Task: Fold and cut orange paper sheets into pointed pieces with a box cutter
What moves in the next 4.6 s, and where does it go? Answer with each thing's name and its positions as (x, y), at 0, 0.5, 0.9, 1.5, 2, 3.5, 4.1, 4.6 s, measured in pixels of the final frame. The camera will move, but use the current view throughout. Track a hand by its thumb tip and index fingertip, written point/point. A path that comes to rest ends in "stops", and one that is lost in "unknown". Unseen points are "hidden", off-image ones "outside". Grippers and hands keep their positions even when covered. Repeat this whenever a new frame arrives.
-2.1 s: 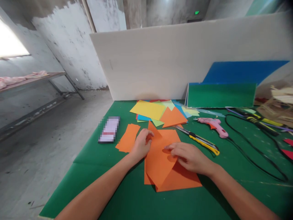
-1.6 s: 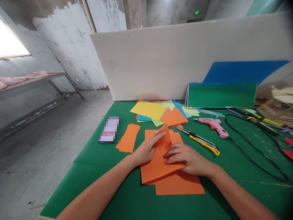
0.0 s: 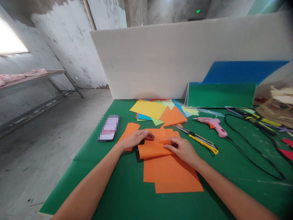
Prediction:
left hand: (150, 133)/(155, 137) (152, 147)/(161, 148) (152, 146)/(162, 149) (150, 145)/(162, 150) (149, 144)/(162, 149) (156, 147)/(163, 147) (157, 150)/(163, 148) (157, 150)/(164, 147)
right hand: (165, 145)/(173, 149) (164, 145)/(167, 143) (179, 147)/(166, 146) (181, 148)/(166, 148) (173, 155)/(160, 154) (173, 157)/(165, 151) (173, 158)/(164, 150) (172, 158)/(163, 154)

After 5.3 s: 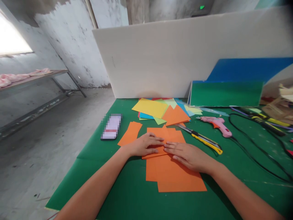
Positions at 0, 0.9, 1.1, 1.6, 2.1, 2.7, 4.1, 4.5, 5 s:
right hand: (174, 157)/(164, 151) (174, 159)/(165, 156) (175, 159)/(165, 156) (175, 158)/(166, 156) (180, 156)/(172, 156) (177, 156)/(168, 149) (177, 158)/(167, 150) (177, 158)/(168, 152) (177, 159)/(168, 154)

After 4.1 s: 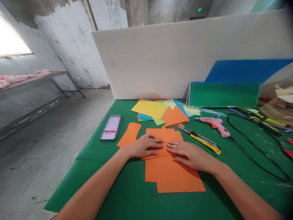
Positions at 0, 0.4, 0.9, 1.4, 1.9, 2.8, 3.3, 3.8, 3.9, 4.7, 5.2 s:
yellow and black box cutter: (201, 139) (201, 139) (201, 139) (201, 139) (201, 139) (201, 139) (201, 139) (201, 139) (201, 139) (196, 137) (190, 140)
left hand: (158, 154)/(165, 149) (158, 153)/(165, 148) (159, 153)/(165, 149) (159, 152)/(165, 150) (158, 150)/(163, 153) (155, 146)/(164, 149) (156, 147)/(164, 151) (159, 160)/(165, 148) stops
right hand: (176, 158)/(166, 150) (176, 159)/(167, 153) (176, 160)/(167, 154) (167, 165)/(160, 162) (159, 166)/(150, 162) (150, 169)/(142, 164) (161, 163)/(154, 162) unknown

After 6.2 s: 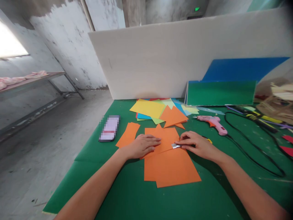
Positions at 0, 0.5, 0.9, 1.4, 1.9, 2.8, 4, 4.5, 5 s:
yellow and black box cutter: (191, 144) (191, 146) (191, 146) (189, 148) (187, 149) (184, 150) (179, 153) (176, 155) (172, 156)
left hand: (156, 149)/(163, 143) (155, 147)/(163, 143) (153, 143)/(163, 143) (154, 144)/(163, 144) (153, 145)/(163, 145) (157, 157)/(162, 146) (153, 145)/(162, 146) stops
right hand: (182, 146)/(174, 143) (183, 147)/(176, 146) (182, 148)/(175, 148) (182, 150)/(174, 150) (179, 150)/(171, 150) (177, 151)/(171, 151) (173, 155)/(167, 155) (170, 157)/(165, 157) (167, 158)/(161, 158)

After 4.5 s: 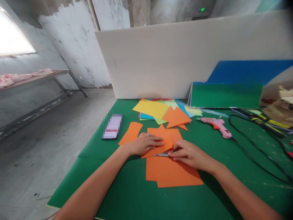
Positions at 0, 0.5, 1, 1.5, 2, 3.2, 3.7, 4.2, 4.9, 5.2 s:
orange paper sheet folded to a point: (163, 144) (163, 144) (163, 144) (162, 144) (162, 144) (155, 145) (155, 144) (156, 144) (166, 131) (168, 133)
yellow and black box cutter: (179, 155) (176, 156) (172, 157) (177, 150) (191, 137) (199, 138) stops
orange paper offcut strip: hidden hidden hidden hidden hidden (141, 124) (136, 130) (132, 134) stops
left hand: (156, 145)/(165, 147) (156, 145)/(165, 147) (155, 145)/(164, 147) (155, 145)/(165, 146) (162, 159)/(165, 138) (135, 130)/(140, 119) (139, 134)/(141, 131) (150, 144)/(146, 141) (158, 138)/(157, 139) (160, 141)/(161, 137)
right hand: (173, 157)/(168, 157) (170, 158)/(164, 158) (166, 159)/(160, 159) (177, 152)/(171, 151) (185, 135)/(180, 131) (169, 146)/(164, 146) (169, 146)/(163, 147) (169, 147)/(163, 147) (182, 134)/(175, 127) (177, 134)/(175, 134)

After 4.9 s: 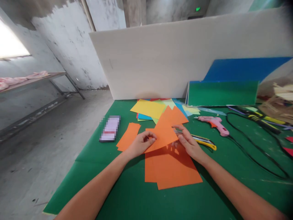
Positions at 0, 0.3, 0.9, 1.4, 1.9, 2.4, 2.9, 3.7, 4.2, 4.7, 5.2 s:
orange paper sheet folded to a point: (164, 131) (166, 134) (172, 119) (178, 120) stops
yellow and black box cutter: (195, 138) (195, 138) (195, 138) (187, 136) (192, 135) (202, 138) stops
left hand: (155, 139)/(155, 140) (158, 142)/(159, 138) (164, 160)/(161, 136) (164, 162)/(159, 137) (164, 165)/(158, 136) unknown
right hand: (179, 135)/(173, 127) (175, 134)/(173, 134) (183, 128)/(183, 117) (185, 137)/(184, 133) (191, 134)/(188, 131) (177, 142)/(177, 136) (174, 142)/(176, 134) (181, 134)/(181, 129) (163, 155)/(160, 156) (161, 159)/(157, 159) (162, 161)/(158, 160)

